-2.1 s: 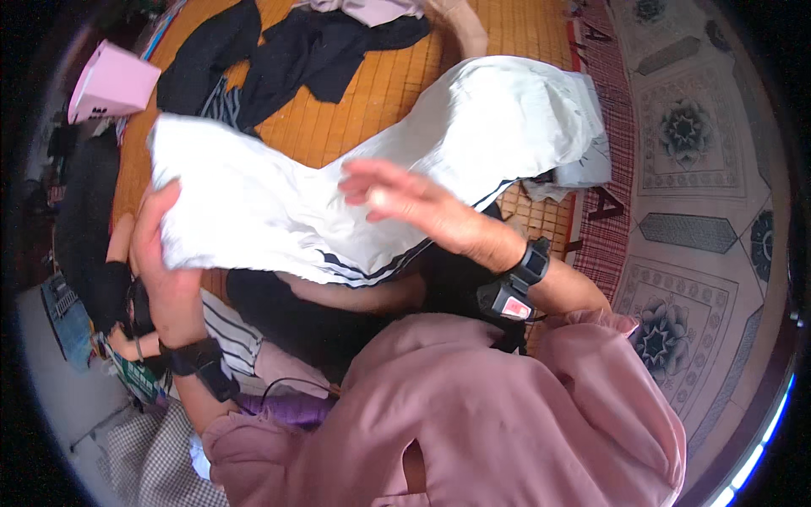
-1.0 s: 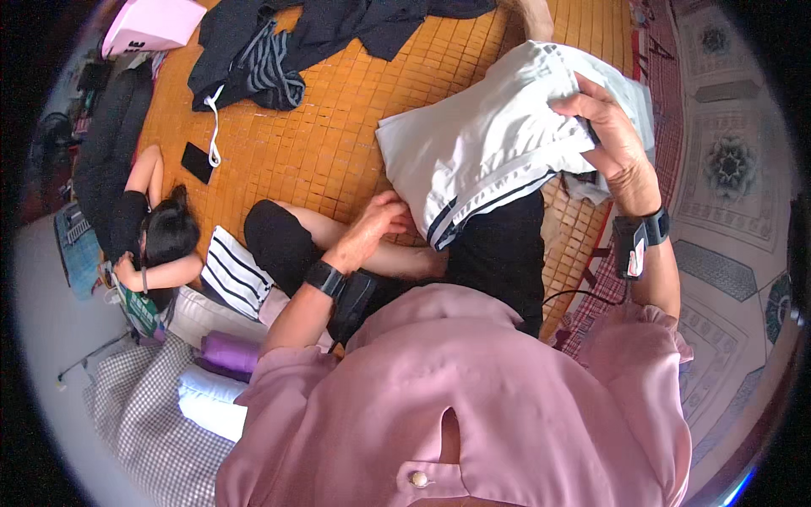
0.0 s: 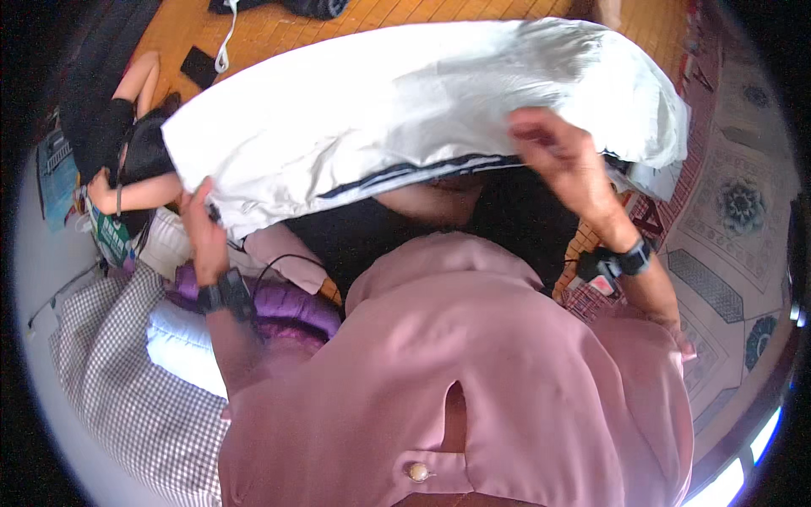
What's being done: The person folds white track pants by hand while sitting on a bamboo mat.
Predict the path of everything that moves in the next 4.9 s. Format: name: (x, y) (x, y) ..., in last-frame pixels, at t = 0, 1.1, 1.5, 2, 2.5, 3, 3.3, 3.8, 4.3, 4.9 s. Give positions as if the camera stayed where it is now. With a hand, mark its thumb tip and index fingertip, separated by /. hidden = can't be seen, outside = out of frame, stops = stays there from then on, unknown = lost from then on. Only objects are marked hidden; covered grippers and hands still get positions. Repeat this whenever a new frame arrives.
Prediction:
white track pants with navy stripes: (424, 108) (466, 106) (476, 105) (529, 105) (464, 107) (446, 121) (449, 115) (379, 65) (382, 59) (355, 63)
left hand: (223, 201)/(212, 179) (322, 205)/(320, 197) (347, 200)/(338, 194) (343, 147)/(340, 127) (328, 184)/(331, 196) (246, 180)/(264, 180) (238, 179)/(252, 172) (126, 161)/(139, 139) (173, 163)/(178, 154) (150, 158)/(158, 143)
right hand: (532, 144)/(524, 121) (544, 161)/(537, 144) (540, 176)/(534, 157) (613, 166)/(610, 161) (666, 166)/(656, 159) (662, 149)/(655, 137) (662, 144)/(668, 128) (705, 38)/(691, 26) (537, 82)/(530, 60) (460, 111)/(452, 95)

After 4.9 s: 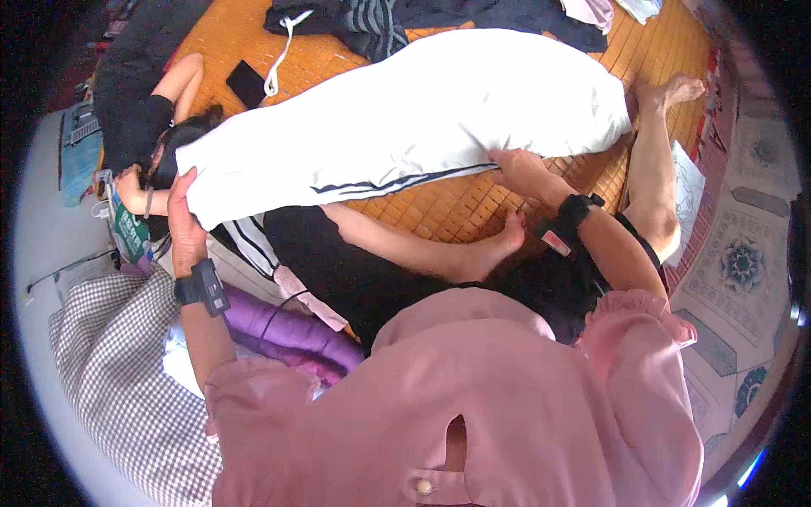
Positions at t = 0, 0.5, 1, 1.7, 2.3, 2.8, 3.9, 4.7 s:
white track pants with navy stripes: (412, 117) (509, 98) (488, 102) (517, 134) (511, 119) (463, 157) (441, 160) (446, 152)
left hand: (193, 168)/(202, 153) (502, 107)/(499, 92) (386, 165)/(383, 166) (401, 158)/(400, 153) (394, 124)/(395, 127) (305, 233)/(308, 213) (412, 257)/(410, 237) (410, 223)/(406, 211)
right hand: (498, 174)/(493, 157) (565, 97)/(534, 100) (530, 128)/(533, 120) (587, 125)/(593, 122) (525, 135)/(531, 108) (488, 194)/(483, 183) (496, 180)/(493, 176) (483, 188)/(476, 177)

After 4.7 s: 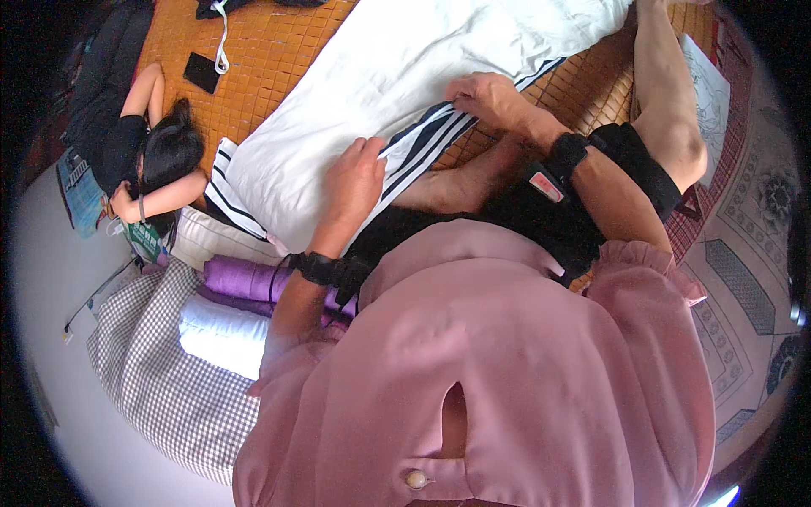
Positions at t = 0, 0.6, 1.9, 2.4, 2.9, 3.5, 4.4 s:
white track pants with navy stripes: (405, 74) (413, 60) (416, 71) (418, 84) (416, 88) (421, 81) (418, 92)
left hand: (381, 157)/(375, 145) (376, 144)/(374, 140) (327, 63)/(329, 64) (379, 92)/(378, 92) (375, 60)/(367, 65) (371, 75)/(369, 74) (340, 58)/(336, 61)
right hand: (459, 104)/(450, 93) (450, 107)/(444, 94) (449, 119)/(446, 124) (459, 126)/(460, 130) (467, 137)/(464, 143) (463, 141)/(459, 151) (464, 150)/(459, 156)

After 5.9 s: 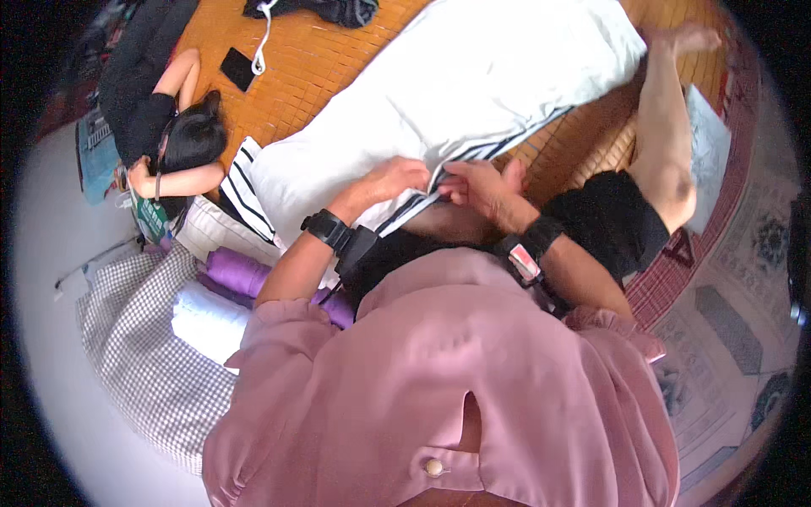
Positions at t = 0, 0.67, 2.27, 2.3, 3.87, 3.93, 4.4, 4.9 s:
white track pants with navy stripes: (437, 101) (436, 111) (433, 112) (434, 112) (415, 118) (417, 116) (430, 111) (437, 104)
left hand: (424, 182)/(422, 188) (360, 85)/(358, 88) (356, 87)/(352, 86) (356, 86)/(352, 85) (273, 231)/(275, 231) (284, 238)/(289, 238) (304, 221)/(307, 209) (249, 253)/(261, 237)
right hand: (449, 163)/(443, 172) (474, 162)/(467, 171) (476, 170)/(472, 179) (476, 170)/(473, 180) (463, 135)/(458, 136) (463, 135)/(459, 135) (450, 165)/(443, 158) (429, 181)/(425, 178)

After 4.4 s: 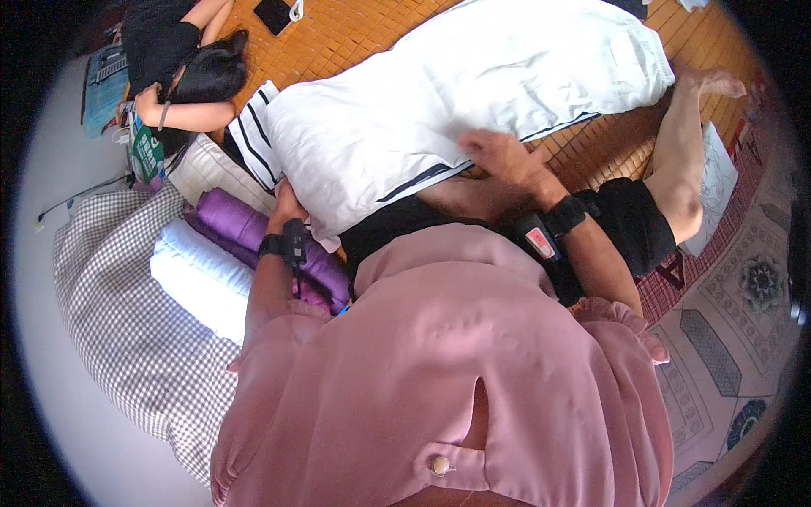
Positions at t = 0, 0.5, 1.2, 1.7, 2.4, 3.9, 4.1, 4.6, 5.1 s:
white track pants with navy stripes: (463, 95) (472, 91) (581, 54) (540, 71) (501, 52) (527, 55) (526, 51) (516, 66) (510, 74)
left hand: (308, 179)/(313, 168) (248, 199)/(263, 185) outside (427, 113)/(424, 116) (375, 84)/(368, 76) (423, 97)/(432, 106) (435, 133)/(431, 114) (403, 117)/(397, 109) (432, 153)/(432, 147)
right hand: (471, 151)/(465, 142) (447, 162)/(442, 159) (576, 45)/(534, 46) (638, 77)/(612, 83) (586, 52)/(560, 60) (625, 88)/(630, 87) (619, 86)/(620, 87) (611, 115)/(619, 113) (608, 81)/(625, 50)

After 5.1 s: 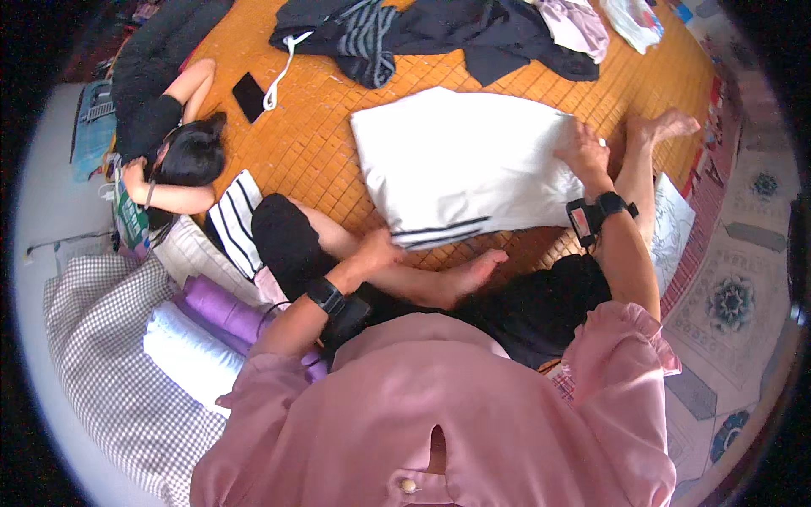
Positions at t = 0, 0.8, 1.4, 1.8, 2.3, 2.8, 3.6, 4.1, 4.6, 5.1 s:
white track pants with navy stripes: (466, 162) (472, 170) (495, 148) (504, 158) (513, 166) (493, 167) (495, 169) (496, 165) (496, 164) (501, 156)
left hand: (397, 244)/(397, 237) (361, 159)/(361, 155) (401, 178)/(401, 180) (411, 195)/(407, 196) (410, 208)/(410, 208) (399, 212)/(393, 208) (392, 199)/(387, 204) (390, 196)/(388, 199) (402, 197)/(402, 192) (407, 211)/(404, 208)
right hand: (561, 154)/(577, 119) (527, 188)/(523, 193) (538, 200)/(543, 206) (542, 220)/(547, 220) (563, 251)/(560, 245) (537, 256)/(530, 248) (523, 254)/(519, 250) (536, 248)/(532, 243) (546, 247)/(540, 244) (537, 223)/(541, 220)

